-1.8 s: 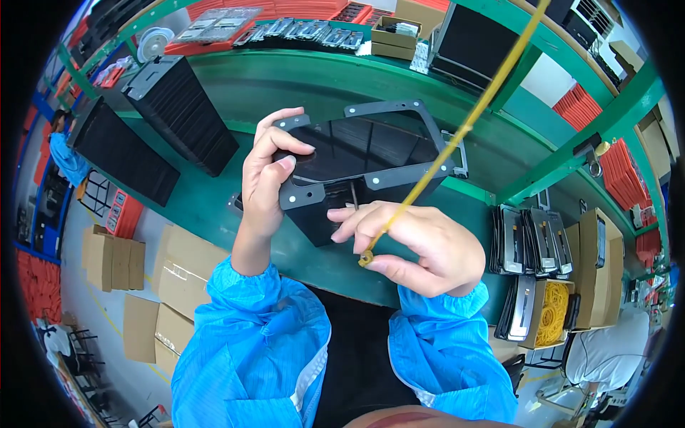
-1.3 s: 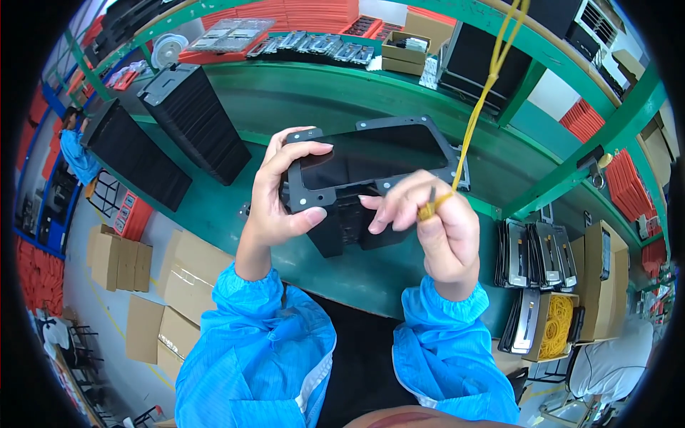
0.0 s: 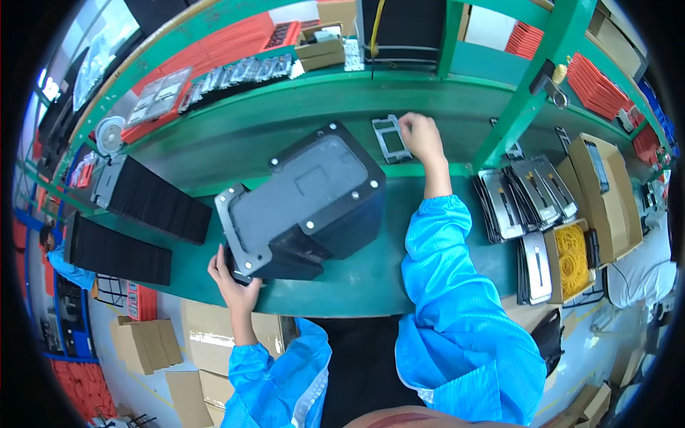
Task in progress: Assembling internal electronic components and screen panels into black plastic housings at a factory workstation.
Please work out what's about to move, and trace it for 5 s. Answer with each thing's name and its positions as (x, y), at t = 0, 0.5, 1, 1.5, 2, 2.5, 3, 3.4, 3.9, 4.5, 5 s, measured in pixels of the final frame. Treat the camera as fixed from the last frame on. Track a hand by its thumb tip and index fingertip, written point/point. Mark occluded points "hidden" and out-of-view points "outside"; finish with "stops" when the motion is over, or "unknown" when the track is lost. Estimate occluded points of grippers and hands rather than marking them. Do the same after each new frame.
black plastic fixture tray: (240, 267) (242, 245) (242, 239) (242, 241) (241, 243) (239, 244) (247, 265) (252, 277) stops
silver phone midframe: (392, 139) (401, 129) (425, 236) (298, 187) (287, 197) (294, 187) stops
phone screen panel: (240, 265) (243, 246) (243, 239) (246, 235) (246, 237) (243, 236) (245, 259) (239, 260) hidden hidden hidden
left hand: (255, 271)/(222, 250) (260, 276)/(228, 252) (262, 273)/(227, 250) (263, 269)/(226, 245) (263, 269)/(225, 245) (261, 269)/(224, 246) (254, 265)/(220, 244) (247, 304)/(244, 296) (413, 300)/(426, 277) (391, 307)/(401, 284) (409, 302)/(421, 275)
right hand: (402, 120)/(403, 118) (410, 123)/(416, 124) (436, 194)/(449, 179) (323, 172)/(337, 164) (293, 182)/(323, 174) (258, 393)/(168, 279) outside (452, 220)/(464, 207) (494, 233)/(496, 222) (494, 224)/(493, 222) (502, 242)/(498, 246)

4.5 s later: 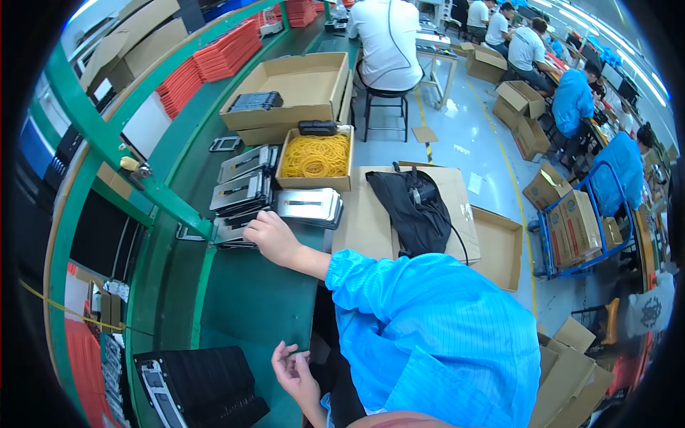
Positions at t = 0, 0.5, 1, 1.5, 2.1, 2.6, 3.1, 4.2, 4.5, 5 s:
phone screen panel: (238, 228) (237, 229) (255, 339) (271, 354) (271, 365) (253, 389) hidden (156, 387) (165, 395) (166, 396)
left hand: (301, 354)/(283, 341) (295, 341)/(274, 325) (257, 365)/(253, 338) (256, 379)/(268, 345) (253, 387)/(265, 349) (251, 409)/(260, 381) outside/(169, 424) (172, 392)/(135, 392) (181, 402)/(139, 402) (185, 407)/(140, 405)
right hand: (256, 239)/(252, 241) (263, 242)/(264, 248) (271, 347)/(258, 339) (257, 343)/(254, 348) (278, 376)/(268, 374) (296, 394)/(279, 384) (168, 393)/(155, 384) (140, 342)/(132, 338) (154, 357)/(139, 348) (156, 362)/(136, 348)

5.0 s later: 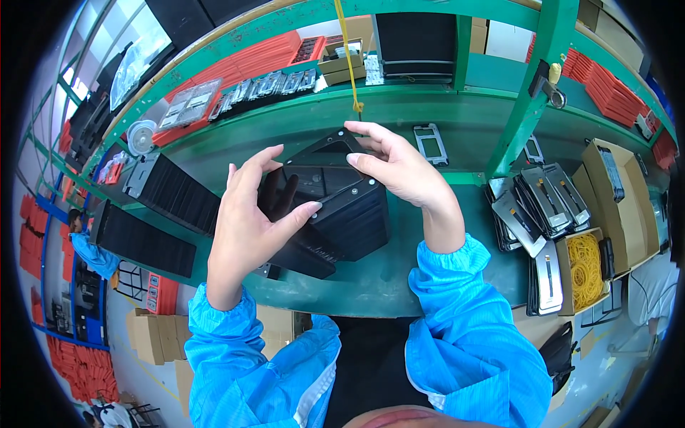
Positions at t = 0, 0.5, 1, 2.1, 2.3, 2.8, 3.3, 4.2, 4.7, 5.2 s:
thin pick tool on yellow rubber cord: (359, 112) (359, 112) (359, 112) (289, 243) (290, 251) (309, 208) (379, 94) (368, 110) stops
black plastic fixture tray: (316, 190) (316, 190) (316, 190) (316, 190) (293, 198) (256, 182) (258, 236) (255, 236) (253, 237) (246, 238)
silver phone midframe: (430, 144) (430, 144) (430, 144) (430, 144) (430, 144) (430, 144) (430, 144) (440, 114) (279, 195) (285, 200)
phone screen panel: (312, 182) (311, 184) (310, 187) (307, 190) (308, 190) (266, 174) (262, 237) (259, 240) (260, 236) (260, 232)
left hand: (309, 210)/(278, 148) (269, 232)/(260, 188) (269, 228)/(265, 187) (263, 232)/(280, 198) (282, 251)/(280, 198) (239, 203)/(239, 185) (274, 270)/(247, 246) (275, 271)/(244, 246) (279, 266)/(245, 242) (279, 266)/(246, 243)
right hand: (349, 159)/(348, 124) (358, 168)/(351, 127) (366, 173)/(351, 130) (331, 223)/(339, 240) (306, 263)/(326, 262) (417, 144)/(401, 165) (406, 101)/(405, 98) (455, 116)/(460, 119) (336, 176)/(344, 169) (318, 185)/(340, 184)

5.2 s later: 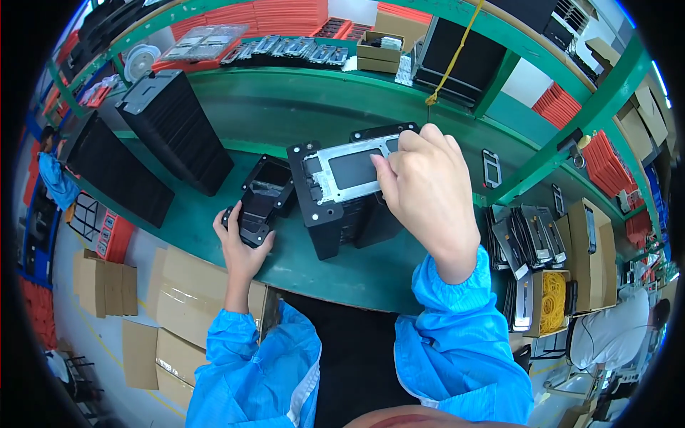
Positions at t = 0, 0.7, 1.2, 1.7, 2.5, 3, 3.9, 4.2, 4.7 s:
black plastic fixture tray: (264, 198) (287, 226) stops
silver phone midframe: (356, 167) (387, 170) (387, 170) (387, 170) (387, 170) hidden hidden hidden hidden
phone screen panel: (264, 196) (255, 211) (255, 211) (255, 211) hidden hidden hidden hidden hidden
phone screen panel: (510, 246) (487, 254) (466, 261) (390, 273) (382, 148) (375, 165) (369, 163) (364, 166) (361, 171)
left hand: (268, 237)/(239, 204) (263, 276)/(245, 258) (403, 307)/(406, 267) (343, 260)/(396, 262) (368, 173)/(354, 112) (381, 187)/(370, 115) (349, 179)/(339, 116) (311, 193)/(310, 153) (302, 190)/(300, 153)
right hand: (378, 162)/(398, 169) (483, 200)/(482, 194) (465, 284)/(471, 270) (401, 327)/(384, 304) (442, 123)/(425, 114) (414, 147)/(409, 114) (410, 150)/(403, 120) (412, 156)/(398, 124) (416, 162)/(399, 136)

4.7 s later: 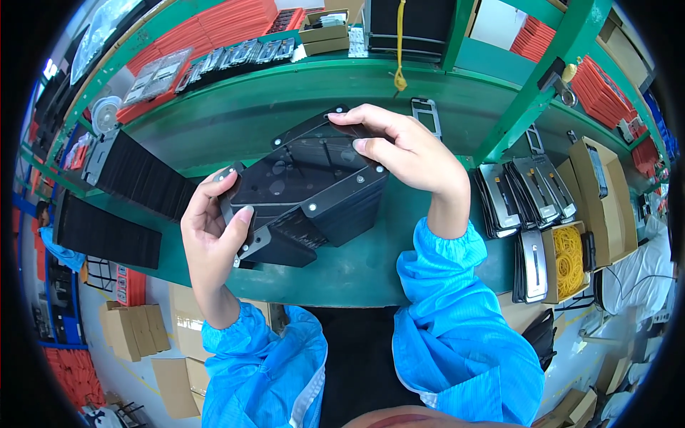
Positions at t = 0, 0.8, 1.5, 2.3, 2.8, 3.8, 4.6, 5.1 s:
thin pick tool on yellow rubber cord: (399, 87) (399, 87) (418, 148) (329, 244) (326, 239) (399, 92) (373, 80) (373, 80)
black plastic fixture tray: (305, 180) (305, 180) (305, 180) (305, 180) (300, 176) (227, 225) stops
silver phone midframe: (426, 116) (426, 116) (426, 116) (426, 116) (426, 116) (426, 116) (374, 115) (459, 72)
phone screen panel: (300, 173) (294, 173) (301, 169) (301, 169) (300, 170) (226, 225) stops
left hand: (245, 211)/(234, 173) (244, 210)/(231, 167) (232, 213)/(258, 186) (279, 252)/(256, 178) (279, 250)/(253, 175) (244, 256)/(215, 232) (241, 249)/(212, 233) (243, 249)/(213, 232)
right hand: (362, 144)/(336, 120) (371, 149)/(350, 121) (407, 157)/(371, 127) (374, 285)/(356, 288) (355, 276)/(342, 276) (409, 77)/(389, 71) (377, 118)/(378, 112) (470, 86)/(477, 94)

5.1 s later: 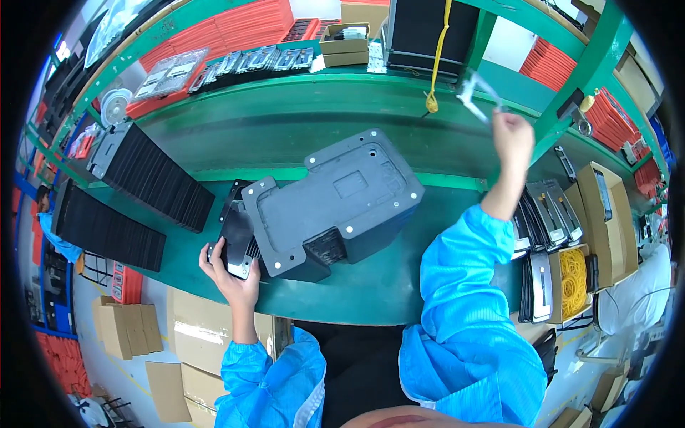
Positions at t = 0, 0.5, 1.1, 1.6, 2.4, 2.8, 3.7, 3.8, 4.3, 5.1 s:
black plastic fixture tray: (238, 230) (246, 222) (248, 225) (248, 225) (220, 250) (220, 250) (220, 250) (220, 250) (220, 250) hidden
silver phone midframe: (478, 96) (312, 224) (319, 198) (317, 198) (321, 200) (326, 196) (365, 205) stops
phone screen panel: (511, 222) (511, 222) (511, 222) hidden hidden hidden (507, 219) (508, 222) (411, 286) (319, 189)
left hand: (252, 260)/(222, 240) (256, 259)/(223, 237) (257, 258)/(225, 238) (258, 259)/(224, 239) (329, 291)/(278, 219) (349, 286)/(291, 231) (371, 341)/(378, 331) (383, 342)/(394, 328) (379, 328)/(420, 294) (297, 239)/(230, 147)
right hand: (489, 110)/(494, 119) (357, 206)/(365, 197) (355, 176)/(373, 170) (357, 175)/(376, 171) (346, 162)/(352, 112) (345, 185)/(358, 136) (501, 243)/(504, 231) (505, 247)/(506, 234) (413, 325)/(418, 313) (422, 160)/(419, 152)

